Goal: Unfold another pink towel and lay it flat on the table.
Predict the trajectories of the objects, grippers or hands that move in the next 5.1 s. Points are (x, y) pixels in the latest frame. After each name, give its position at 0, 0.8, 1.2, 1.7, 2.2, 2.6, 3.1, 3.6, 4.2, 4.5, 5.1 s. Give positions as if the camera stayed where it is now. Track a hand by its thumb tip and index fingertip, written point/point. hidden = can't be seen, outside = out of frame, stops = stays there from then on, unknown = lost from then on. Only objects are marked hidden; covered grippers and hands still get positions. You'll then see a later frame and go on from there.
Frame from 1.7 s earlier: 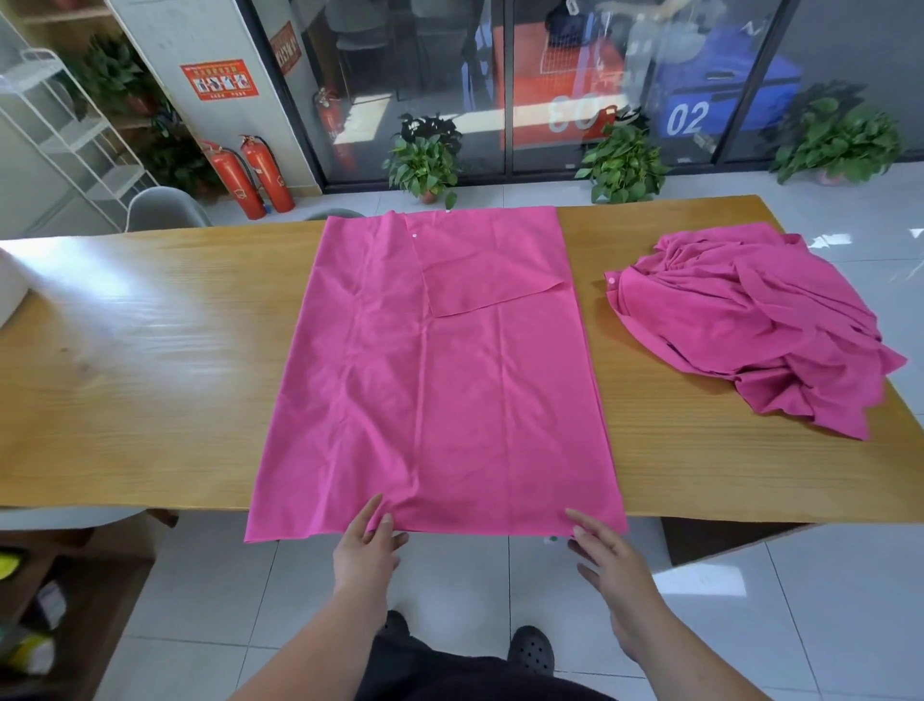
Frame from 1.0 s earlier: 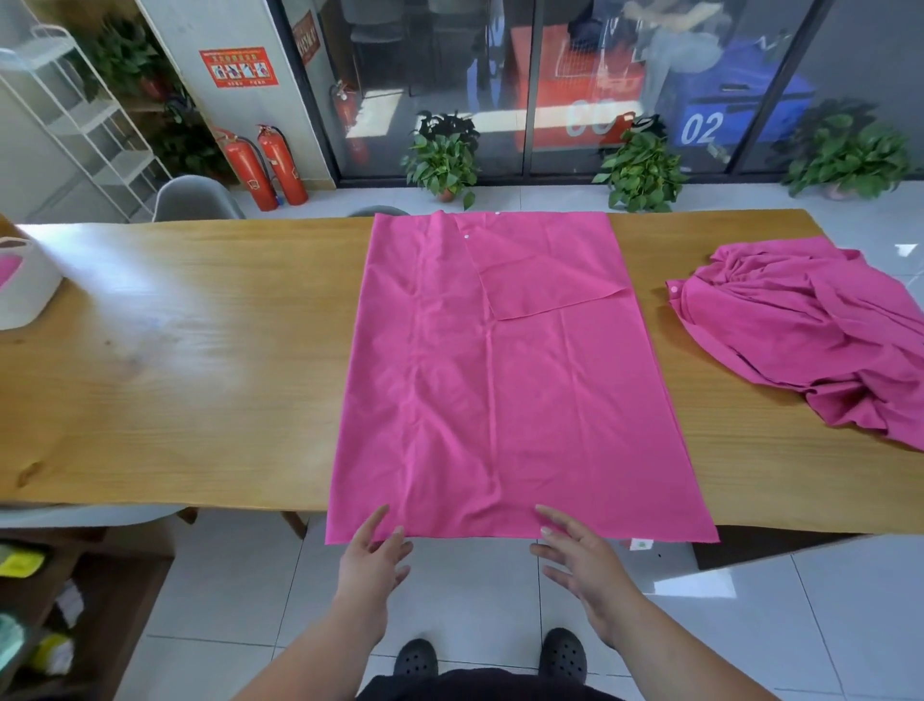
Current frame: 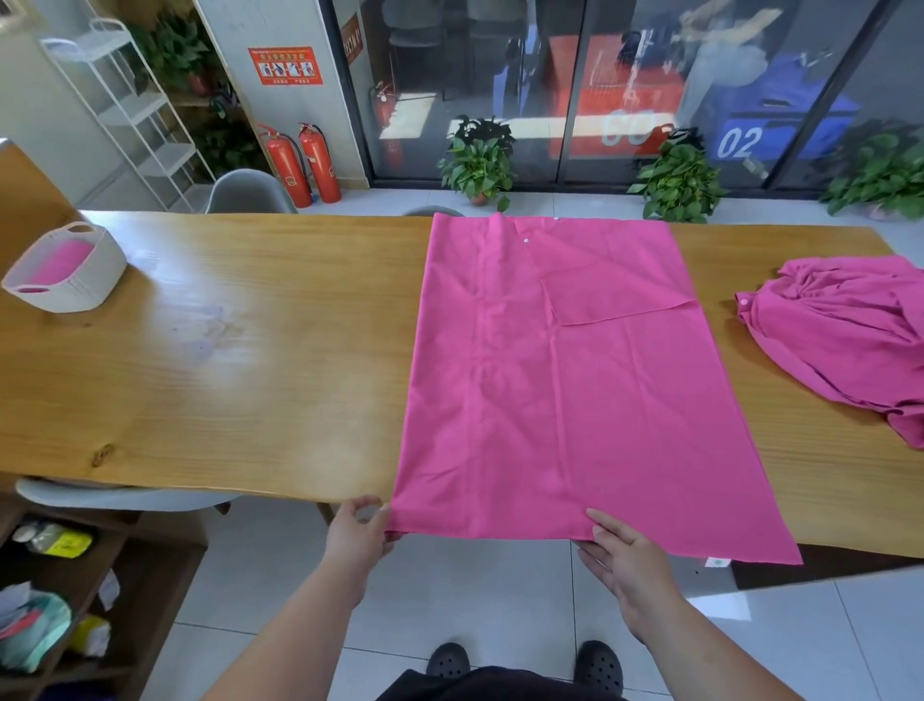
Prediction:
pink towel with hanging loop: (572, 370) (573, 370) (573, 370) (574, 372) (568, 374) (562, 375) (561, 374) (563, 369) (554, 370) (538, 380) (533, 386)
left hand: (388, 509)/(378, 503) (385, 506)/(379, 505) (378, 471)/(357, 479) (392, 487)/(384, 484) (379, 470)/(357, 472) (371, 518)/(364, 517) (364, 501)/(351, 497) (380, 450)/(391, 414) (371, 428)/(376, 387) (346, 526)/(355, 483) (316, 539)/(328, 493)
right hand: (596, 537)/(589, 518) (592, 539)/(584, 520) (596, 537)/(589, 518) (599, 540)/(589, 521) (604, 547)/(595, 526) (591, 552)/(584, 532) (589, 543)/(582, 522) (587, 538)/(602, 497) (590, 538)/(600, 499) (583, 551)/(591, 509) (571, 578)/(566, 538)

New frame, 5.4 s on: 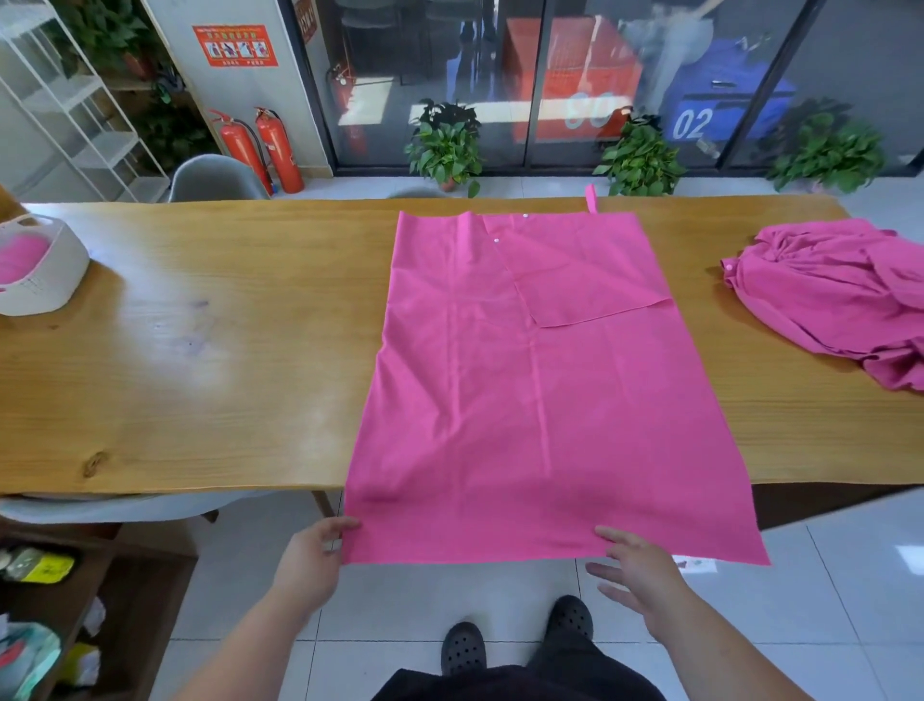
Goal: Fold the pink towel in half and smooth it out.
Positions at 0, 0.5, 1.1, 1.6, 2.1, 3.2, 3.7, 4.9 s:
pink towel with hanging loop: (537, 373) (543, 365) (557, 392) (566, 405) (552, 402) (553, 374) (557, 362) (555, 354)
left hand: (336, 557)/(359, 527) (437, 468)/(429, 437) (490, 456)/(469, 415) (509, 456)/(484, 423) (518, 407)/(507, 370) (534, 338)/(523, 311) (524, 298)/(525, 281) (534, 280)/(527, 277)
right hand: (614, 554)/(596, 535) (621, 478)/(628, 444) (638, 453)/(632, 423) (647, 453)/(638, 426) (630, 434)/(627, 420) (670, 300)/(664, 290) (669, 297)/(672, 291) (670, 294)/(677, 290)

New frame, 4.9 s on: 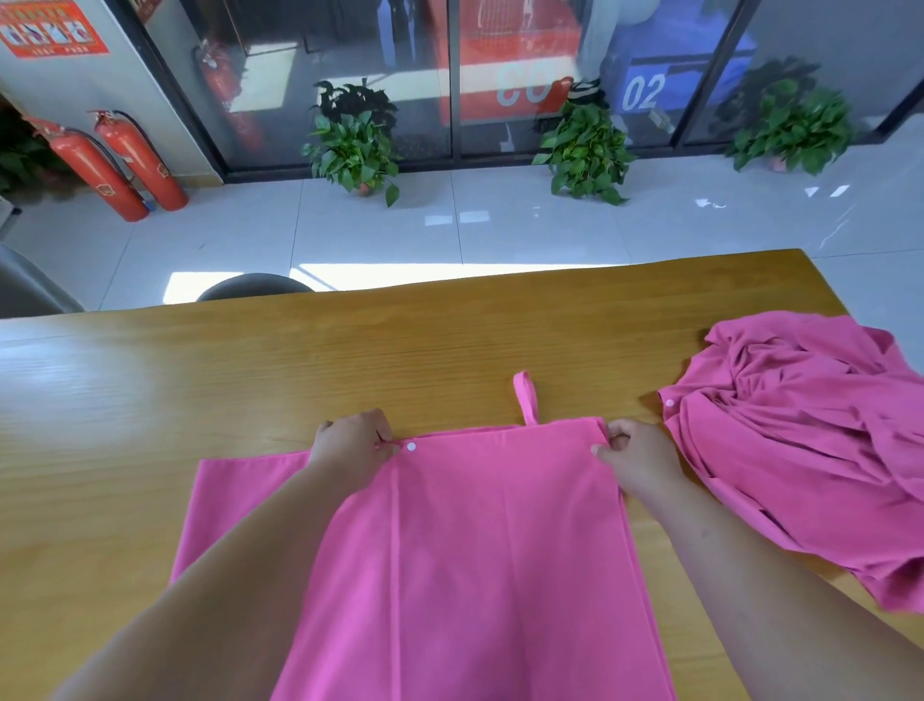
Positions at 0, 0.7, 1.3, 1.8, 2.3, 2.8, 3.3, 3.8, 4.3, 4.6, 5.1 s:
pink towel with hanging loop: (419, 585) (420, 618) (402, 674) (420, 641) (411, 624) (424, 625) (425, 627) (408, 621) (406, 610) (401, 608) (387, 611)
left hand: (397, 443)/(386, 439) (364, 443)/(365, 452) (350, 463)/(344, 472) (358, 447)/(351, 455) (375, 475)/(377, 464) (428, 529)/(399, 472) (380, 530)/(368, 482) (253, 525)/(255, 487) (233, 499)/(231, 485) (216, 496)/(207, 494) (182, 487)/(122, 493)
right hand: (589, 452)/(598, 447) (603, 433)/(593, 439) (566, 483)/(562, 495) (607, 427)/(611, 433) (584, 468)/(582, 437) (523, 466)/(532, 412) (536, 509)/(548, 457) (378, 502)/(400, 450) stops

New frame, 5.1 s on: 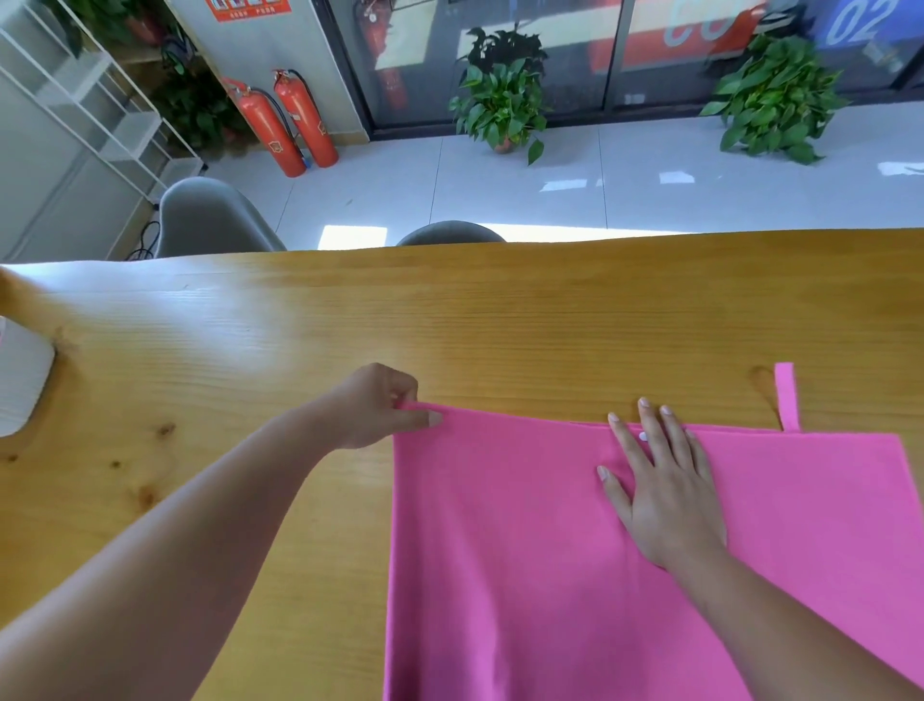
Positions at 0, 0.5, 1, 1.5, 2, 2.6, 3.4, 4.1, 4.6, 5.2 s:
pink towel with hanging loop: (650, 581) (680, 585) (696, 586) (677, 587) (645, 587) (642, 580) (633, 577) (633, 565) (642, 564) (647, 526)
left hand: (440, 419)/(390, 417) (488, 430)/(486, 409) (500, 452)/(497, 451) (422, 466)/(424, 468) (381, 461)/(387, 457) (466, 487)/(457, 437) (480, 448)/(450, 396) (464, 476)/(431, 426) (530, 531)/(505, 472) (562, 467)/(533, 411)
right hand: (608, 466)/(624, 415) (614, 465)/(626, 415) (627, 466)/(627, 419) (621, 465)/(622, 419) (619, 465)/(624, 419) (611, 453)/(631, 402) (725, 457)/(745, 409) (756, 474)/(787, 427) (641, 535)/(656, 477) (664, 479)/(681, 429)

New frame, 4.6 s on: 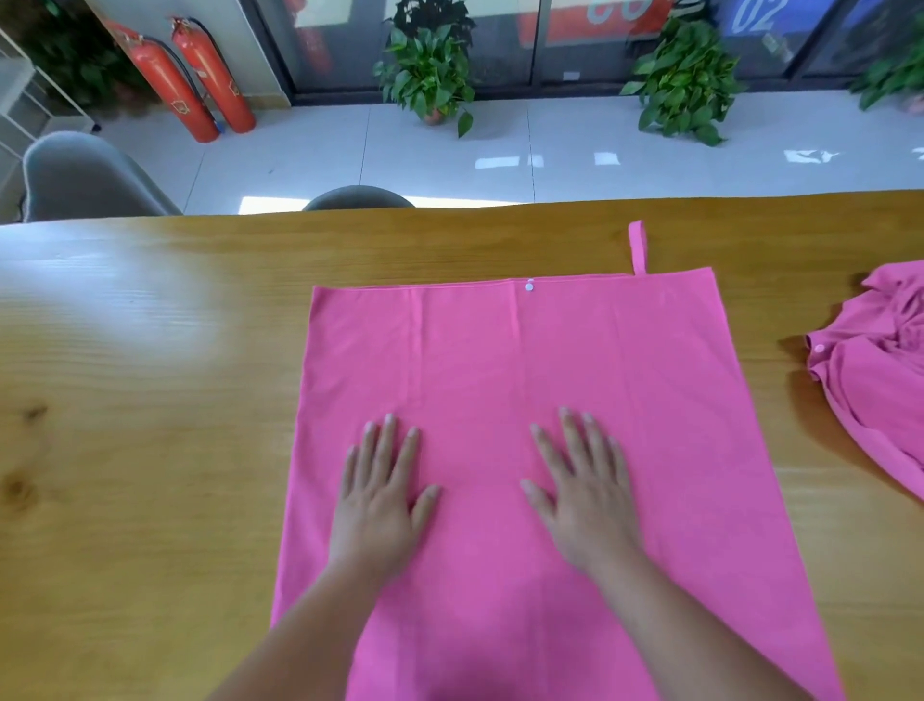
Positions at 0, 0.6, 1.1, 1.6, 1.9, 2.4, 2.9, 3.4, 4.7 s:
pink towel with hanging loop: (531, 506) (532, 468) (533, 448) (529, 434) (533, 429) (537, 421) (518, 419) (516, 417) (547, 430)
left hand: (430, 486)/(407, 432) (459, 423)/(434, 372) (406, 460)/(374, 408) (440, 525)/(409, 465) (398, 544)/(359, 488) (392, 612)/(371, 541) (427, 655)/(410, 582) outside/(462, 624) (349, 604)/(348, 529)
right hand: (531, 480)/(547, 427) (550, 427)/(568, 381) (634, 450)/(660, 406) (580, 517)/(592, 460) (632, 520)/(662, 473) (559, 629)/(576, 562) (563, 662)/(591, 590) outside/(789, 638) (466, 648)/(473, 570)

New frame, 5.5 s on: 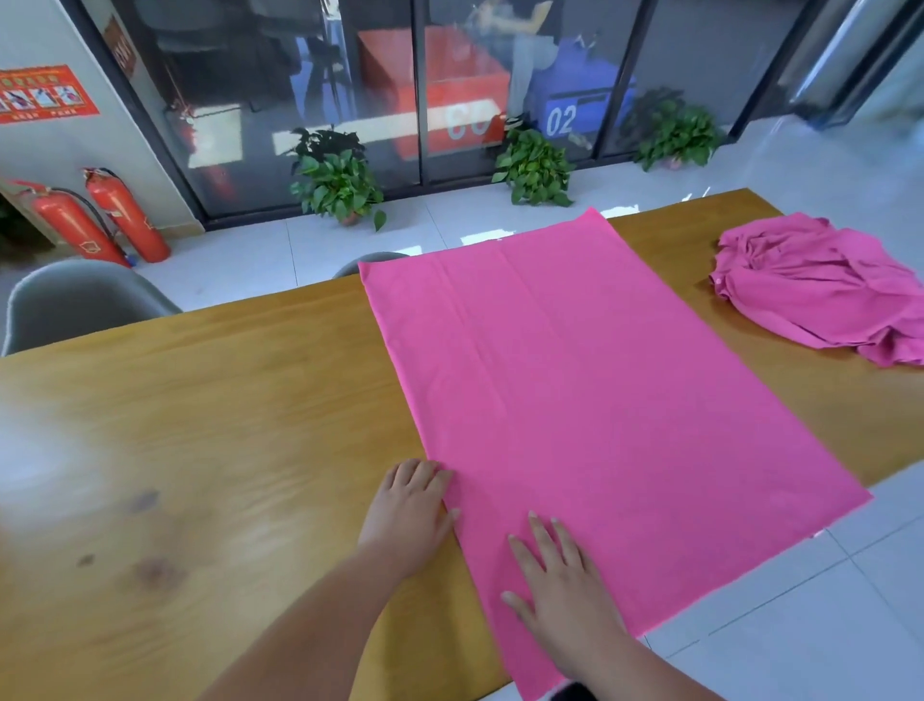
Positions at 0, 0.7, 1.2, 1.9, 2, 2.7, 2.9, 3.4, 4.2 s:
pink towel with hanging loop: (570, 405) (570, 405) (570, 405) (569, 411) (558, 420) (571, 422) (568, 418) (578, 418) (547, 410)
left hand: (458, 509)/(448, 472) (433, 447)/(414, 396) (436, 428)/(411, 395) (404, 406)/(399, 373) (384, 423)/(381, 388) (429, 348)/(398, 322) (488, 322)/(452, 292) (600, 295)/(557, 262) (652, 404)/(627, 378)
right hand: (504, 586)/(517, 530) (448, 545)/(471, 480) (472, 532)/(453, 478) (483, 525)/(455, 500) (465, 543)/(441, 523) (482, 488)/(509, 438) (536, 461)/(567, 416) (662, 420)/(673, 383) (725, 429)/(710, 414)

